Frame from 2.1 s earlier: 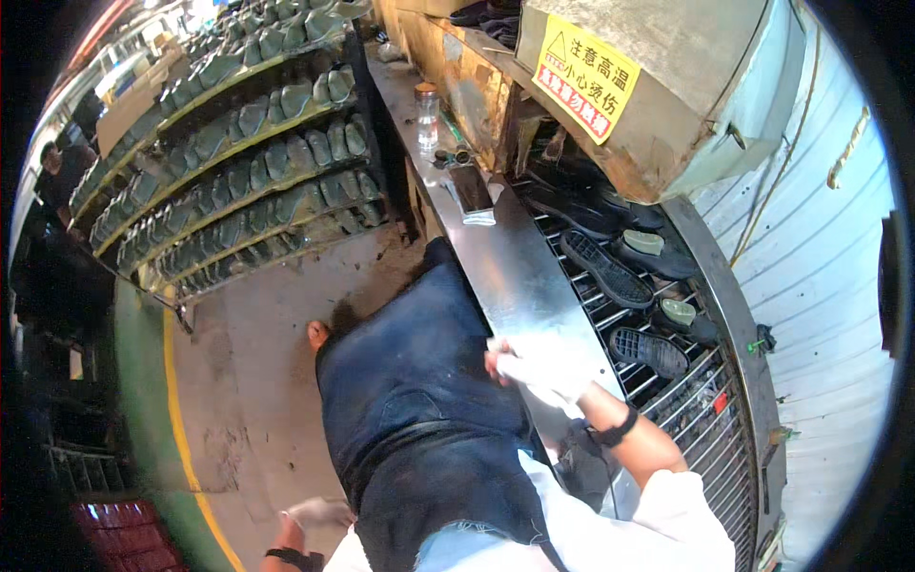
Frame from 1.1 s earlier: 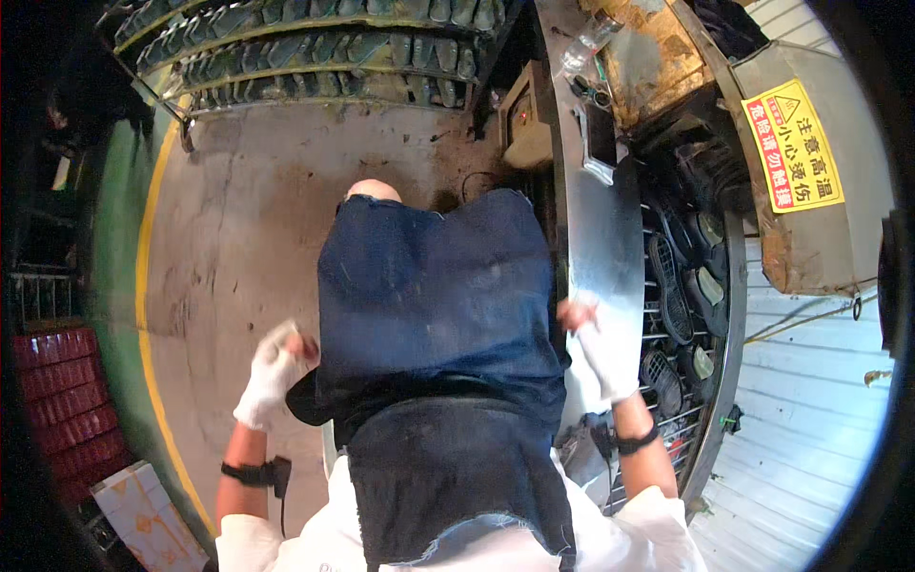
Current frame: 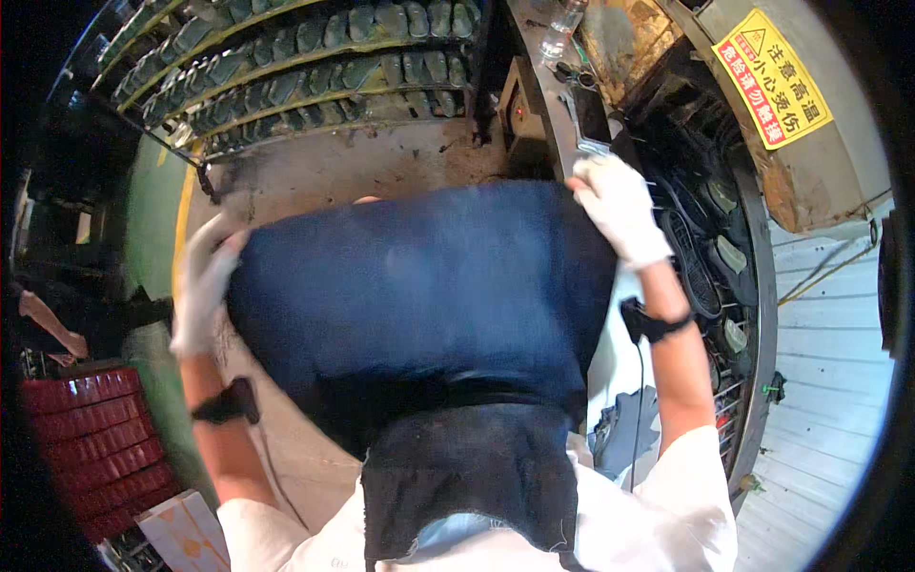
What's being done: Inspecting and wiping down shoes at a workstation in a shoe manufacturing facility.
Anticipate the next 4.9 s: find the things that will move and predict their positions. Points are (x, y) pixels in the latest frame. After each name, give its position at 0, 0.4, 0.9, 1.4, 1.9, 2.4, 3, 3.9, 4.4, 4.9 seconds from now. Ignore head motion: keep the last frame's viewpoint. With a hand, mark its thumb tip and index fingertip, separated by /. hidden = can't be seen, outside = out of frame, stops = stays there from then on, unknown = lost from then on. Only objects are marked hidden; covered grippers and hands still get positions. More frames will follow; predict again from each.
black rubber sole: (691, 354) (691, 354) (691, 354) (679, 356) (610, 284) (498, 283) (522, 299) (491, 276) (492, 246) (488, 256)
black leather shoe upper on green last: (732, 343) (732, 343) (732, 343) (732, 343) (732, 343) (726, 351) (668, 316) (606, 287) (538, 289) (538, 268)
left hand: (226, 254)/(221, 238) (341, 218)/(339, 198) (398, 194)/(401, 186) (504, 275)/(500, 273) (550, 249)/(557, 267) (498, 273)/(492, 263) (566, 223)/(571, 221) (495, 185)/(529, 192) (492, 149)/(542, 159) (505, 157)/(553, 172)
right hand: (571, 196)/(576, 191) (559, 234)/(561, 218) (691, 315)/(704, 296) (670, 376)/(685, 336) (612, 358)/(614, 309) (737, 331)/(721, 335) (679, 343)/(650, 323) (642, 281)/(587, 283) (581, 272)/(532, 277) (580, 266)/(526, 278)

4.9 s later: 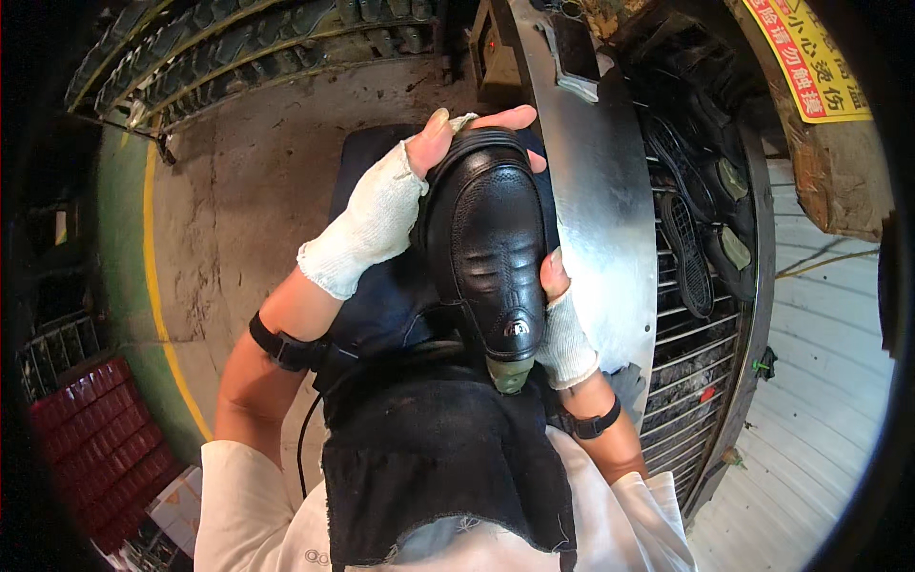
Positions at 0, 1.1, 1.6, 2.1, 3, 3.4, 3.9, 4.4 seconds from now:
black rubber sole: (432, 229) (451, 237) (535, 232) (480, 233) (462, 230) (473, 313) (486, 241) (485, 208)
black leather shoe upper on green last: (490, 257) (416, 297) (551, 327) (528, 241) (459, 250) (479, 205) (495, 167) (489, 157)
left hand: (438, 100)/(523, 116) (352, 273)/(408, 166) (540, 330)/(529, 192) (533, 288)/(474, 167) (423, 226)/(432, 168) (450, 327)/(474, 270) (483, 204)/(471, 167) (482, 211)/(474, 145)
right hand: (557, 243)/(488, 249) (499, 313)/(489, 262) (535, 297)/(537, 206) (532, 314)/(562, 242) (506, 189)/(516, 155) (508, 328)/(508, 281) (504, 216)/(518, 183) (504, 175)/(499, 135)

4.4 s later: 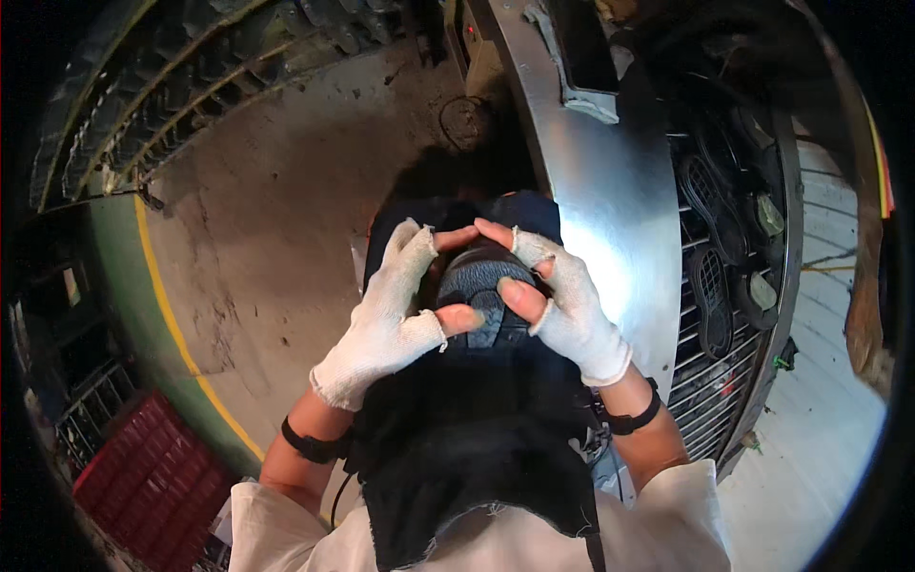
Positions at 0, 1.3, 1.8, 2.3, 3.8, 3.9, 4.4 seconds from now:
black rubber sole: (486, 300) (697, 432) stops
black leather shoe upper on green last: (483, 255) (707, 438) stops
black rubber sole: (711, 302) (717, 318) (535, 332) (493, 308) (441, 361) (424, 393) (421, 456)
black leather shoe upper on green last: (756, 297) (756, 297) (756, 297) (756, 313) (517, 357) (506, 385) (500, 420)
left hand: (480, 337)/(462, 238) (471, 319)/(465, 309) (523, 312)/(522, 277) (471, 300)/(456, 267) (374, 249)/(481, 169) (358, 281)/(506, 198) (370, 345)/(534, 261)
right hand: (501, 301)/(493, 229) (688, 310)/(729, 281) (687, 330)/(717, 292) (773, 298)/(755, 295) (593, 351)/(507, 330) (572, 369)/(497, 341) (573, 378)/(498, 337)

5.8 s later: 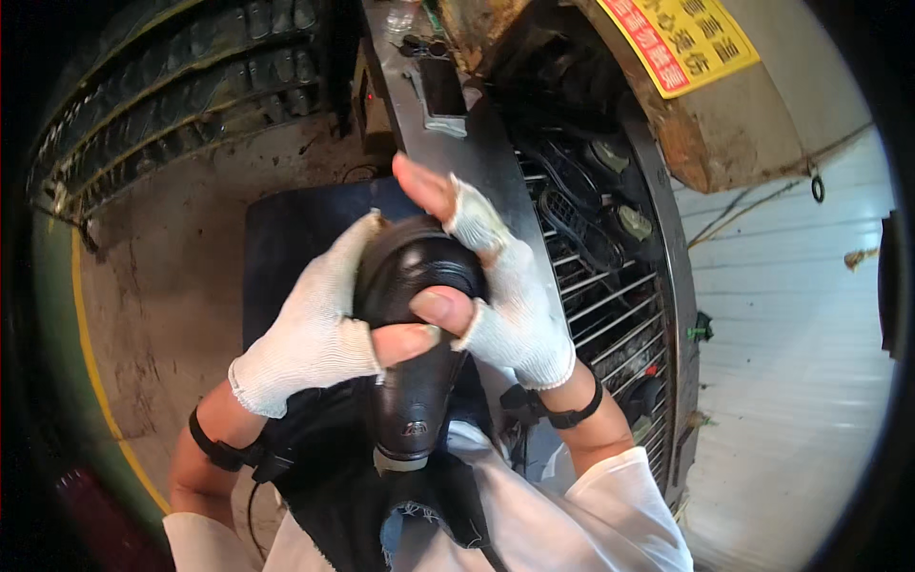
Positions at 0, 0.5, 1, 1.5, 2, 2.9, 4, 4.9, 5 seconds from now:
black rubber sole: (386, 250) (203, 265) (358, 293) (357, 280) (358, 289) (373, 220) (342, 376) (597, 392) (597, 392)
black leather shoe upper on green last: (419, 336) (357, 274) (420, 274) (369, 301) (361, 225) (368, 192) (394, 346) (641, 375) (641, 375)
left hand: (430, 339)/(400, 217) (405, 252)/(341, 155) (426, 343)/(359, 236) (332, 360)/(379, 356) (369, 312)/(363, 251) (372, 240)/(353, 208) (386, 248)/(347, 164) (363, 274)/(368, 236) (361, 270)/(369, 238)
right hand: (409, 319)/(409, 178) (428, 365)/(467, 209) (442, 338)/(467, 287) (404, 238)/(409, 203) (406, 288)/(406, 258) (386, 237)/(395, 201) (410, 352)/(387, 313) (576, 277)/(603, 242) (575, 273)/(600, 236)

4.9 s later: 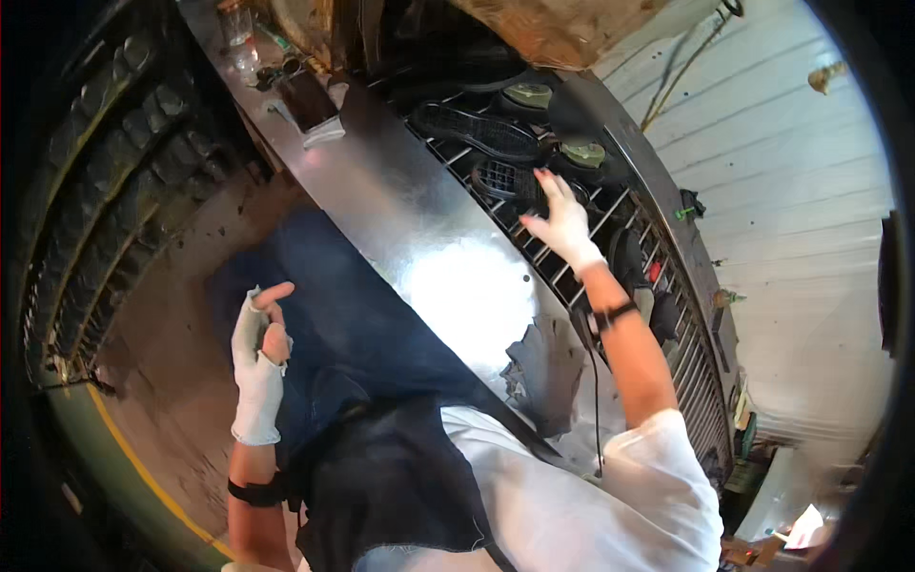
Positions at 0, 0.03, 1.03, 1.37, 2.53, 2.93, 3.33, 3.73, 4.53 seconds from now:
black rubber sole: (515, 187) (515, 186) (325, 319) (310, 315) (235, 316) (237, 338) (242, 346) (241, 336) (295, 321)
black leather shoe upper on green last: (586, 162) (586, 162) (587, 171) (560, 223) (323, 317) (303, 335) (286, 352) (252, 415) (333, 393)
left hand: (279, 330)/(283, 287) (275, 327)/(285, 287) (320, 317)/(320, 313) (255, 303)/(267, 272) (173, 254)/(231, 201) (173, 268)/(243, 212) (208, 380)/(226, 250) (200, 440)/(173, 302) (344, 382)/(296, 276)
right hand: (526, 218)/(540, 171) (524, 214)/(534, 166) (597, 149)/(595, 167) (574, 232)/(555, 228) (354, 281)/(319, 309) (342, 294)/(320, 309) (329, 313)/(317, 340) (303, 359)/(334, 351) (301, 375)/(267, 301)

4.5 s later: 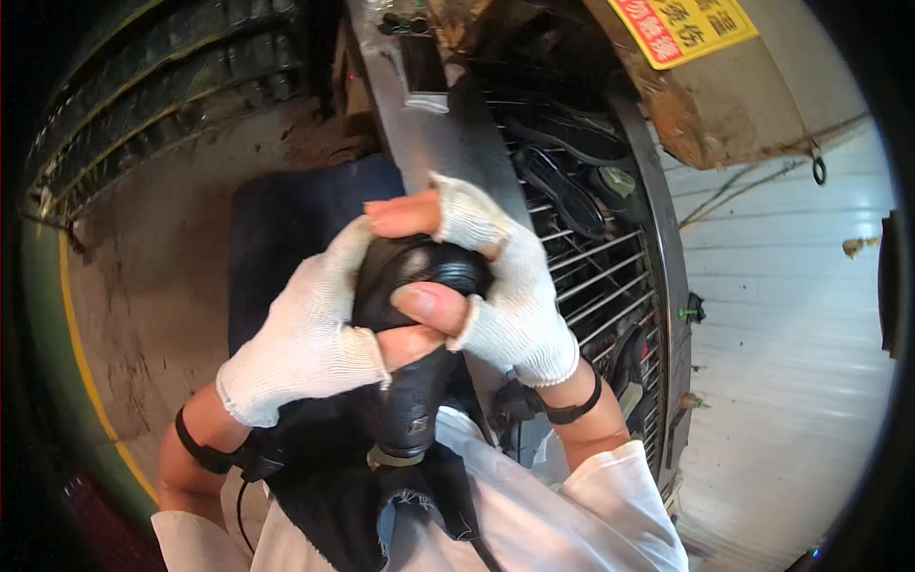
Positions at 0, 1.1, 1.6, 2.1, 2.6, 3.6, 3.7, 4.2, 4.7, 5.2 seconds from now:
black rubber sole: (389, 257) (406, 329) (363, 270) (376, 274) (376, 246) (379, 242) (396, 251) (355, 237) (322, 311) (340, 324)
black leather shoe upper on green last: (417, 347) (424, 345) (365, 288) (360, 205) (358, 179) (363, 301) (332, 296) (324, 303) (369, 300) (378, 316)
left hand: (434, 340)/(408, 214) (370, 343)/(415, 285) (351, 232)/(340, 179) (359, 274)/(347, 225) (356, 233)/(338, 196) (317, 340)/(333, 309) (250, 292)/(246, 232) (262, 267)/(293, 230) (275, 180)/(317, 113) (361, 208)/(337, 118)
right hand: (404, 315)/(387, 223) (477, 255)/(430, 208) (378, 209)/(382, 177) (384, 272)/(393, 237) (378, 216)/(388, 182) (494, 270)/(405, 252) (464, 306)/(402, 277) (328, 335)/(381, 199) (400, 222)/(335, 248) (408, 280)/(384, 281)

